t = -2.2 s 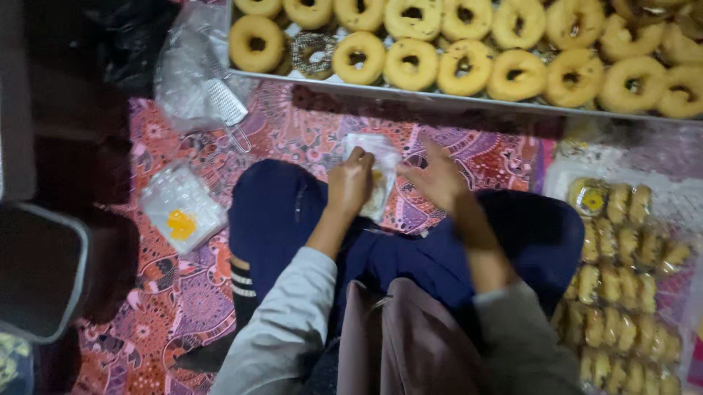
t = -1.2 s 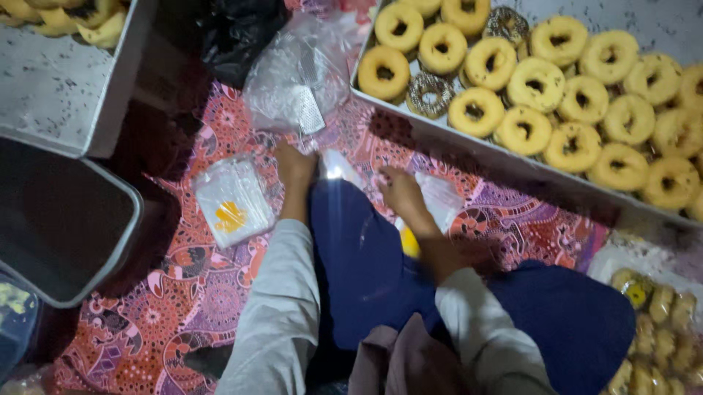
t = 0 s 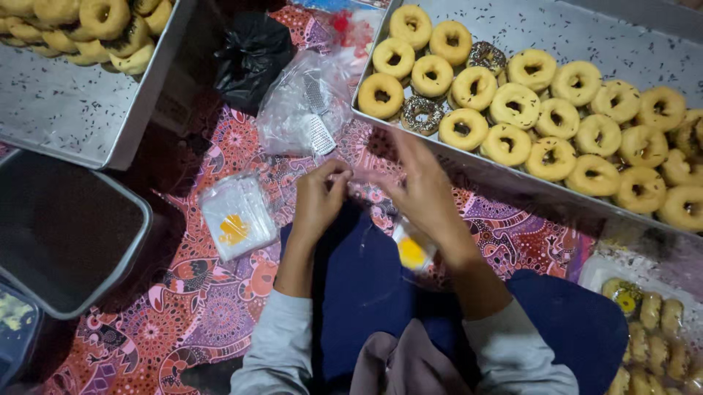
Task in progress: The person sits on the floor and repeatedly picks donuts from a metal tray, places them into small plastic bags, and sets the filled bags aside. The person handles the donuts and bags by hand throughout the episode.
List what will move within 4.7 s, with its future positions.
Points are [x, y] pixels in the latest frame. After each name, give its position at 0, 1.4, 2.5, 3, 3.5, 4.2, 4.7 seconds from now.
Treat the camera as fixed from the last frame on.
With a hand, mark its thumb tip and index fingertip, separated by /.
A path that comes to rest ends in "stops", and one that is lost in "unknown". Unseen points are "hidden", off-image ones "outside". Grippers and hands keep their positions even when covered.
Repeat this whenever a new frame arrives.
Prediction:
chocolate sprinkle donut: [380, 97] [393, 111] [324, 225] [335, 262] [337, 259] [358, 244] [475, 246]
small clear plastic bag with yellow logo: [360, 189] [310, 142] [325, 224] [334, 263] [338, 261] [361, 245] [476, 246]
left hand: [348, 170]/[350, 168] [283, 138]/[297, 127] [350, 248]/[348, 235] [320, 243]/[323, 234] [310, 248]/[309, 229] [345, 252]/[342, 258] [425, 229]/[429, 221]
right hand: [382, 166]/[395, 127] [384, 132]/[404, 75] [355, 238]/[349, 209] [331, 249]/[318, 230] [353, 259]/[347, 236] [391, 247]/[388, 246] [476, 224]/[487, 218]

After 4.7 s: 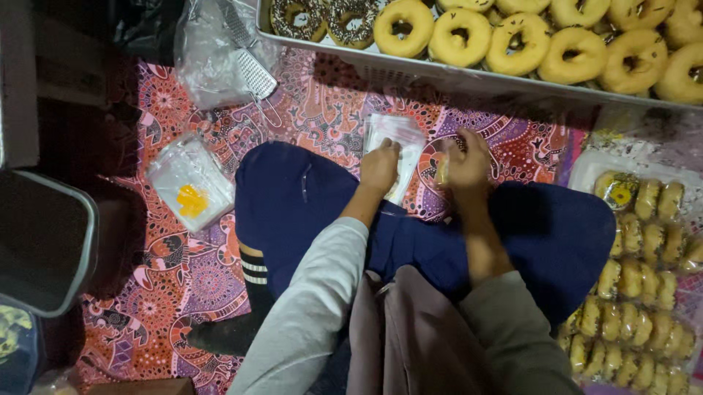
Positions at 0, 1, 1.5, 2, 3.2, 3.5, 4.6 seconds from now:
chocolate sprinkle donut: [403, 27] [403, 27] [392, 1] [309, 126] [271, 233] [284, 234] [443, 169]
small clear plastic bag with yellow logo: [395, 154] [308, 119] [258, 111] [267, 129] [235, 261] [263, 251] [443, 169]
left hand: [393, 161]/[395, 150] [333, 125]/[300, 96] [252, 99]/[274, 91] [260, 110]/[289, 73] [263, 222]/[264, 208] [246, 220]/[241, 201] [386, 165]/[388, 151]
right hand: [446, 142]/[460, 132] [357, 144]/[345, 126] [373, 23]/outside [324, 152]/[336, 107] [281, 191]/[266, 167] [307, 223]/[298, 197] [455, 149]/[464, 139]

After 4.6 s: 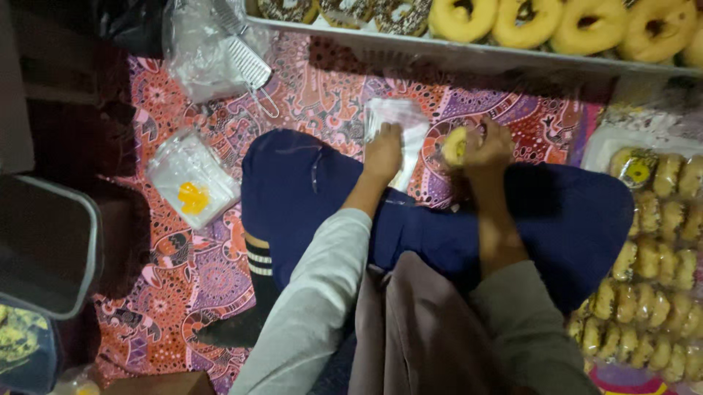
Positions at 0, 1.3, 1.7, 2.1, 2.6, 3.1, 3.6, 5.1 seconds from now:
chocolate sprinkle donut: [462, 14] [462, 14] [462, 14] [462, 14] outside [355, 115] [290, 180] [284, 179]
small clear plastic bag with yellow logo: [395, 137] [408, 133] [390, 150] [381, 76] [341, 91] [347, 108] [300, 175] [285, 178]
left hand: [398, 145]/[401, 129] [410, 130]/[400, 116] [374, 114]/[374, 114] [393, 136]/[373, 106] [291, 68]/[313, 60] [284, 86]/[321, 46] [318, 194]/[315, 180] [262, 201]/[268, 205]
right hand: [472, 125]/[481, 114] [424, 119]/[420, 116] [404, 122]/[394, 111] [403, 131]/[396, 89] [447, 8]/outside [368, 141]/[380, 90] [337, 186]/[320, 158] [317, 174]/[316, 175]

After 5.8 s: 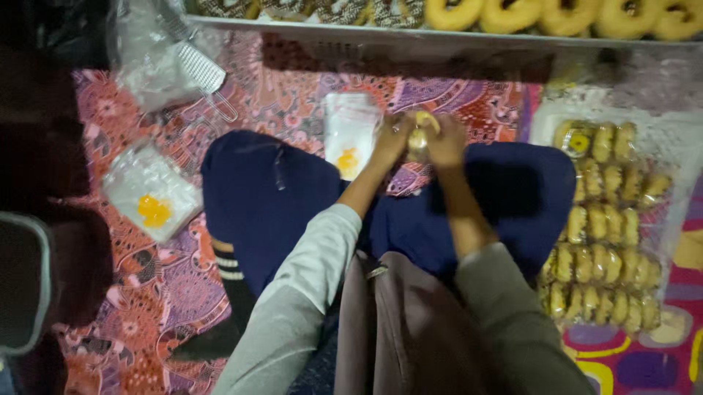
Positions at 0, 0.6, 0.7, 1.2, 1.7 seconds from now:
chocolate sprinkle donut: [417, 147] [455, 136] [497, 140] hidden hidden
chocolate sprinkle donut: [418, 137] [462, 126] [502, 130] hidden hidden
chocolate sprinkle donut: [422, 124] [464, 117] [504, 120] hidden hidden
small clear plastic bag with yellow logo: [417, 147] [455, 136] [497, 140] hidden hidden
small clear plastic bag with yellow logo: [418, 137] [462, 126] [502, 130] hidden hidden
small clear plastic bag with yellow logo: [422, 124] [460, 118] [501, 121] hidden hidden
small clear plastic bag with yellow logo: [351, 134] [351, 134] [351, 134] [350, 131] [370, 133]
left hand: [415, 115]/[402, 113] [429, 127]/[430, 126] [443, 131]/[441, 133] [348, 143]/[350, 129] [367, 137]/[373, 127]
right hand: [427, 126]/[433, 119] [470, 136]/[457, 124] [533, 130]/[519, 120] [614, 151]/[656, 149] [391, 115]/[397, 96]

